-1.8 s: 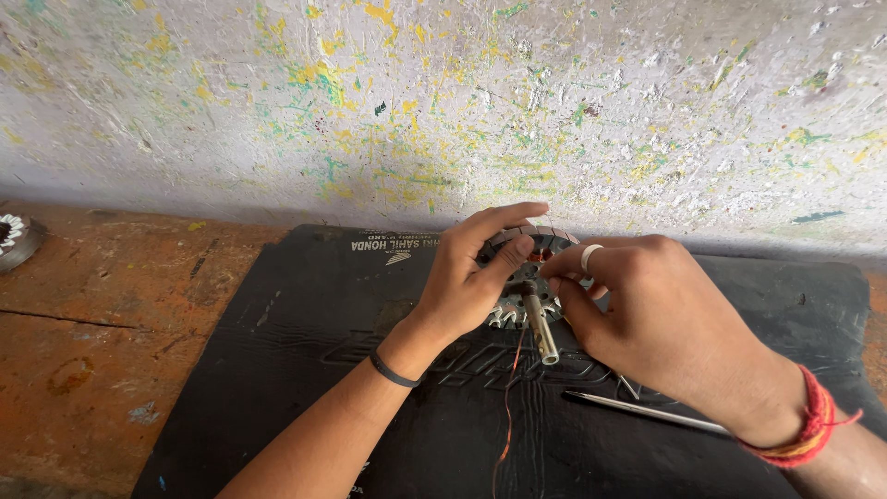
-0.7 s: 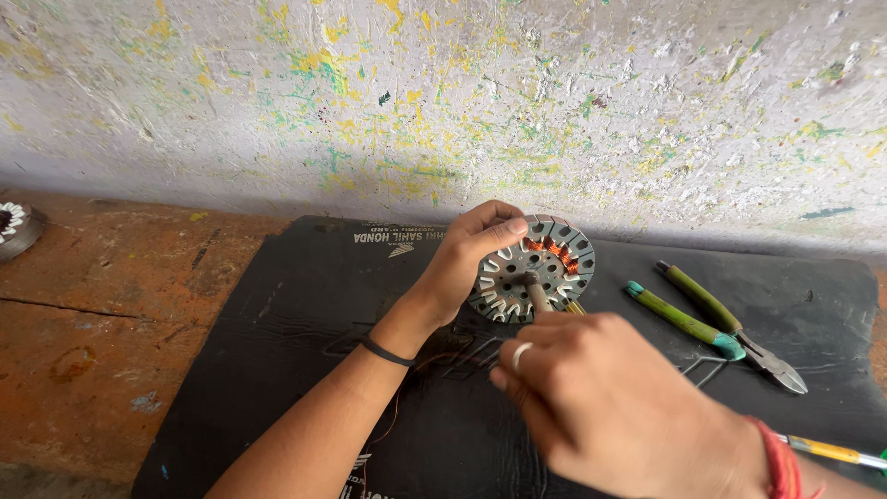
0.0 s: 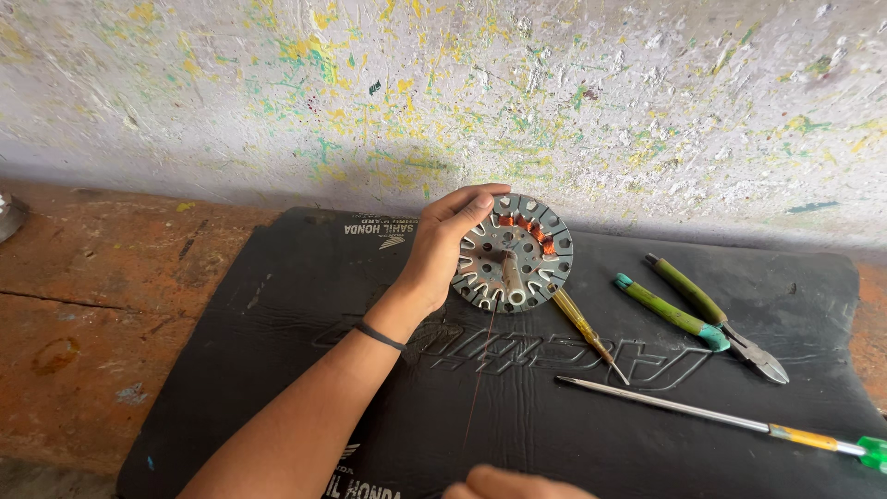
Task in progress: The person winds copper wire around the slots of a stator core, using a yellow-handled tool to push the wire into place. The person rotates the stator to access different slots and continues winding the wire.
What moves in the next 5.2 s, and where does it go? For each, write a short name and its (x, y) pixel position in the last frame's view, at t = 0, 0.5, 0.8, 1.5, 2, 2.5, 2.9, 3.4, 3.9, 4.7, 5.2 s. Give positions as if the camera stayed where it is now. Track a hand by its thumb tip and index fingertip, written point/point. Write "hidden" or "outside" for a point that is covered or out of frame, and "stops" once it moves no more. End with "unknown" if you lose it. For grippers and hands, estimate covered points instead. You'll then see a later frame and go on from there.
round metal stator core with shaft: (511, 254) (513, 249) (518, 253) (534, 244) (536, 254) (528, 256) (518, 257) (515, 257) (519, 257) (544, 262) (527, 254)
thin copper wire: (480, 374) (501, 349) (510, 335) (574, 400) (587, 364) (573, 369) (564, 385) (566, 389) (553, 390) (573, 456) (557, 409)
left hand: (489, 199)/(509, 194) (479, 221)/(503, 189) (501, 226)/(508, 183) (526, 249)/(542, 232) (526, 258)/(552, 206) (521, 256)/(535, 202) (500, 213)/(521, 199) (487, 229)/(521, 207) (484, 211)/(514, 215) (539, 236)/(540, 220) (535, 242)/(536, 210)
right hand: (462, 494)/(486, 494) (568, 312)/(577, 315) (534, 252)/(553, 260) (530, 295)/(536, 290) (581, 185)/(592, 198) (552, 218)/(555, 208) (525, 249)/(523, 230) (525, 261)/(524, 243) (528, 263)/(525, 245) (527, 342)/(547, 349) (548, 254)/(563, 237)

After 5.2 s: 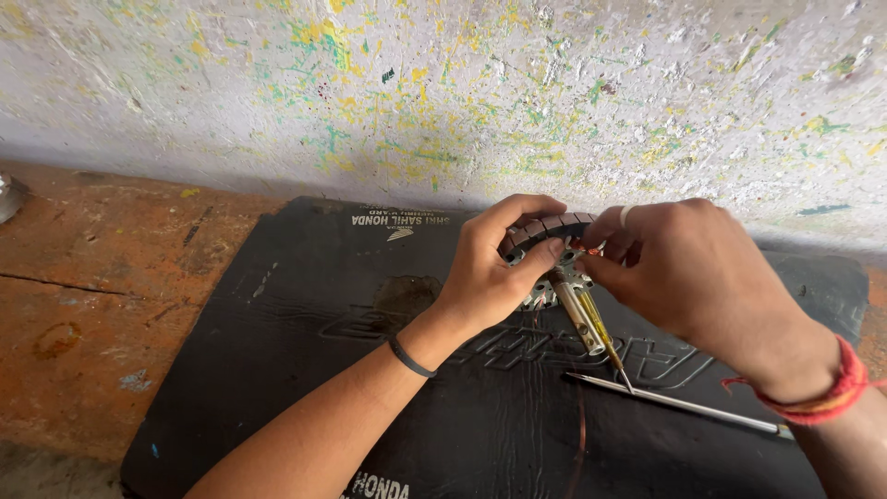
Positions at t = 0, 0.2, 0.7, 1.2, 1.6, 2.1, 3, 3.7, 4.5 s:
round metal stator core with shaft: (552, 256) (548, 255) (545, 254) (545, 255) (546, 253) (568, 257) (566, 257) (570, 257) (579, 261)
thin copper wire: (582, 416) (569, 403) (562, 390) (560, 388) (562, 407) (581, 461) hidden hidden (677, 394)
left hand: (561, 244)/(562, 211) (554, 242)/(555, 207) (550, 242)/(552, 201) (543, 238)/(549, 201) (549, 239)/(549, 203) (557, 238)/(565, 208) (568, 248)/(571, 202) (563, 251)/(581, 214) (589, 263)/(581, 229)
right hand: (575, 257)/(590, 239) (576, 253)/(590, 241) (575, 244)/(581, 240) (566, 251)/(575, 244) (562, 270)/(579, 264) (554, 358)/(550, 345) (634, 299)/(629, 287) (577, 286)/(608, 297) (609, 223)/(622, 221)

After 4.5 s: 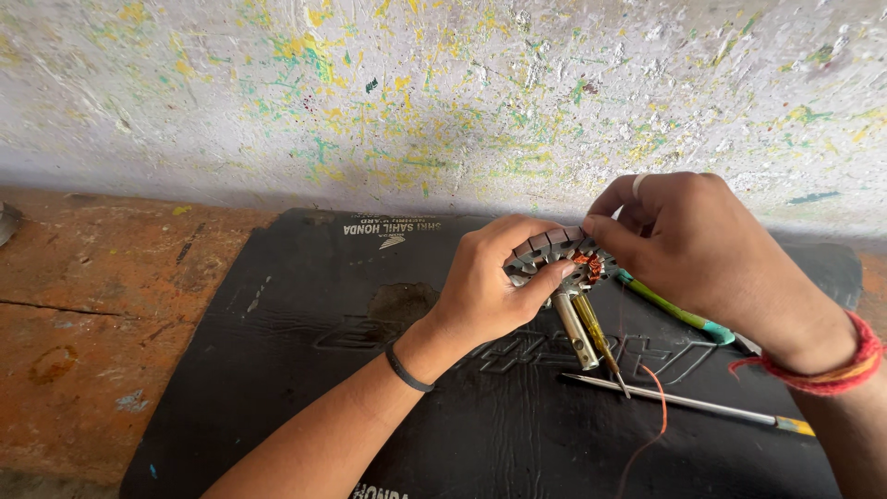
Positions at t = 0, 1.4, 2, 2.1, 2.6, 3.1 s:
thin copper wire: (660, 391) (540, 379) (549, 370) (544, 370) (526, 390) (528, 391)
left hand: (570, 265)/(561, 232) (567, 272)/(551, 209) (553, 271)/(555, 228) (549, 270)/(550, 230) (538, 274)/(548, 246) (516, 245)/(536, 231)
right hand: (587, 225)/(601, 222) (561, 245)/(557, 210) (540, 269)/(565, 172) (546, 266)/(570, 190) (534, 289)/(601, 321) (538, 282)/(573, 291)

